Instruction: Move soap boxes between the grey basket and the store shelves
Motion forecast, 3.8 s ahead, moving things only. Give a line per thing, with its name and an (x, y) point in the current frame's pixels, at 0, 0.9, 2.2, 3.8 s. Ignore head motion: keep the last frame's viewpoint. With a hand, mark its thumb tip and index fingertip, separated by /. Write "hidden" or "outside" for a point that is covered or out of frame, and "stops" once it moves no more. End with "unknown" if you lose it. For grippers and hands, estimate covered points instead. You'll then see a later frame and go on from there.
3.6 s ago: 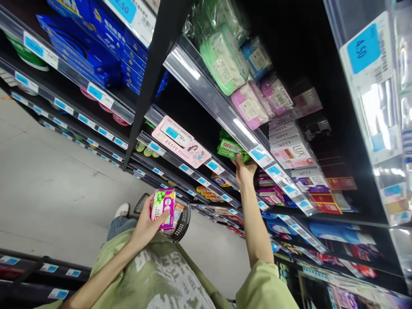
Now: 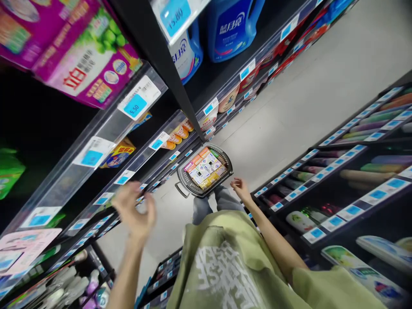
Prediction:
white Safeguard soap box: hidden (207, 170) (203, 180) (206, 176)
left hand: (152, 192)/(142, 185) (206, 171)/(209, 167) (204, 181)/(204, 180) (207, 178)/(206, 175)
right hand: (230, 181)/(233, 179) (215, 166)/(219, 158) (213, 165)/(211, 165) (215, 165)/(218, 166)

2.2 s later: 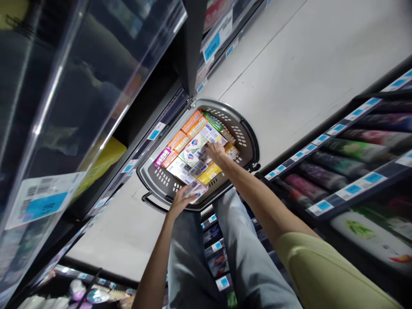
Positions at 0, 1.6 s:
white Safeguard soap box: (195, 191) (199, 176)
pinkish white Safeguard soap box: (207, 153) (220, 148)
left hand: (198, 195)/(196, 188) (201, 181)/(198, 173)
right hand: (209, 151)/(205, 149) (220, 157)/(223, 156)

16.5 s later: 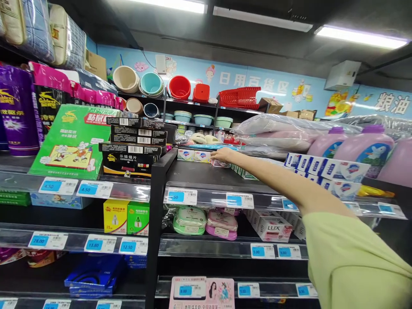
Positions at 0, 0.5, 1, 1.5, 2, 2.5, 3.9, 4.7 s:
pinkish white Safeguard soap box: (220, 160) (230, 157) hidden hidden hidden hidden hidden hidden
right hand: (223, 159)/(212, 160) (253, 138)/(244, 130) outside unknown

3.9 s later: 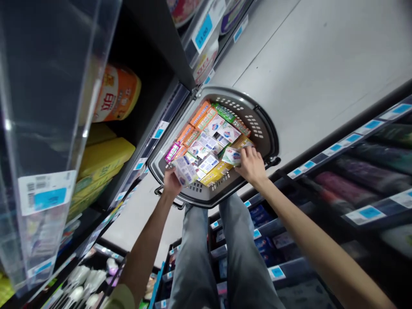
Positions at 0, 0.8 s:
white and green Safeguard soap box: (232, 156) (202, 169)
left hand: (176, 165)/(187, 159) (188, 177)/(176, 167)
right hand: (239, 164)/(239, 154) (208, 166)/(197, 164)

